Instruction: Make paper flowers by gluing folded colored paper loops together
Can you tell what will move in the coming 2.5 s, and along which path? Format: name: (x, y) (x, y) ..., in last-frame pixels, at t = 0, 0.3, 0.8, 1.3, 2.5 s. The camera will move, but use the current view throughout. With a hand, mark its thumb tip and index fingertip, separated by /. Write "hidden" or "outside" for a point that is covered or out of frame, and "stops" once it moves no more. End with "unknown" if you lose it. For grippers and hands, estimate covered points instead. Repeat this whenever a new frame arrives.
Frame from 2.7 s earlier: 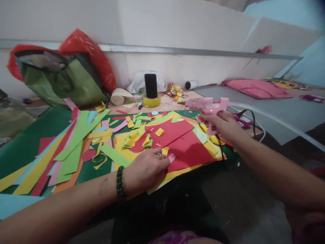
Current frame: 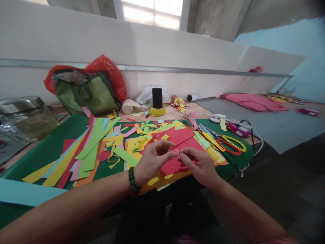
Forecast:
left hand: (180, 153)/(174, 148) (180, 153)/(176, 154) (183, 158)/(177, 155) (180, 155)/(177, 158) (180, 154)/(175, 157)

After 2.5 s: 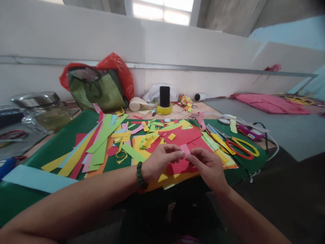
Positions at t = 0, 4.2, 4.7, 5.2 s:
pink hot glue gun: (200, 118) hidden hidden (168, 134)
left hand: (189, 154)/(182, 157) (155, 163)/(155, 164) stops

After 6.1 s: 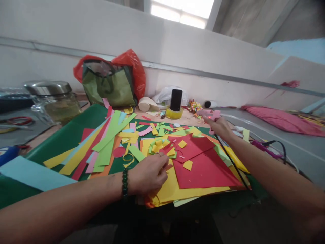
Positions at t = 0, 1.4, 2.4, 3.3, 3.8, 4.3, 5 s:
pink hot glue gun: (211, 115) (207, 125) stops
left hand: (164, 170)/(164, 172) (167, 145)/(163, 144) (168, 152)/(165, 150) (152, 151)/(161, 152) (153, 152)/(162, 152) (154, 152)/(162, 152) (159, 170)/(160, 172)
right hand: (203, 117)/(208, 128) (165, 143)/(169, 144) (165, 152)/(166, 145) (164, 144)/(160, 137) (164, 144)/(160, 137) (164, 145)/(160, 135) (163, 146)/(160, 131)

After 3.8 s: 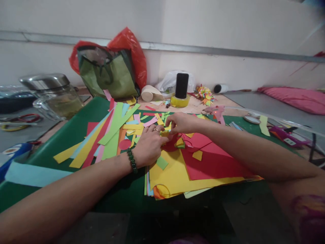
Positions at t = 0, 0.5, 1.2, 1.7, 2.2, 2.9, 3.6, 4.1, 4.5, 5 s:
left hand: (159, 144)/(169, 143) (160, 143)/(169, 142) (167, 161)/(168, 163) (168, 161)/(168, 163) (167, 162)/(168, 163) (167, 161)/(168, 163) (165, 159)/(167, 162) (199, 195)/(199, 190) (192, 178)/(192, 176) (185, 162)/(187, 166)
right hand: (171, 134)/(165, 128) (171, 135)/(166, 125) (169, 137)/(165, 121) (177, 126)/(170, 119) (173, 129)/(167, 127) (169, 135)/(165, 116) (197, 126)/(187, 130) (188, 176)/(192, 158) (187, 166)/(184, 154) (188, 161)/(182, 155)

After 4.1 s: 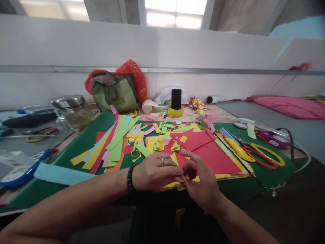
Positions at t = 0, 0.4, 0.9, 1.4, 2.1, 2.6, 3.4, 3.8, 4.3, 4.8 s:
left hand: (183, 181)/(184, 178) (181, 171)/(180, 169) (176, 159)/(178, 163) (176, 160)/(176, 164) (168, 154)/(167, 163) (180, 168)/(180, 168) (177, 163)/(177, 166) (178, 165)/(176, 168) (177, 164)/(176, 167) (155, 135)/(154, 146)
right hand: (178, 170)/(179, 154) (178, 164)/(177, 155) (179, 159)/(175, 156) (177, 160)/(175, 158) (177, 162)/(175, 160) (177, 162)/(174, 159) (176, 160)/(173, 161) (175, 162)/(172, 162) stops

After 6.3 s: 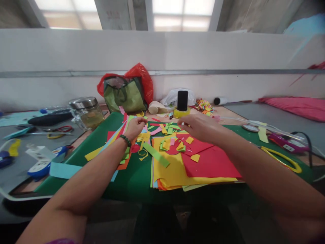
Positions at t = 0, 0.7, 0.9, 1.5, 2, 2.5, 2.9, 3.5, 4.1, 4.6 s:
small green paper piece: hidden hidden hidden (171, 120) (163, 127) (162, 134) (164, 137) hidden hidden hidden
left hand: (144, 124)/(148, 123) (149, 126)/(153, 126) (151, 127)/(155, 128) (153, 129)/(156, 129) (163, 127)/(160, 126) (164, 131)/(161, 129) (167, 135)/(162, 133) (162, 144)/(169, 148) (168, 154)/(171, 156) (169, 154)/(171, 156)
right hand: (182, 126)/(179, 128) (174, 122)/(169, 122) (175, 123)/(170, 123) (174, 123)/(171, 124) (165, 131)/(166, 130) (173, 128)/(170, 128) (181, 132)/(173, 133) (176, 138)/(174, 140) (175, 140)/(174, 141) (174, 141)/(174, 142)

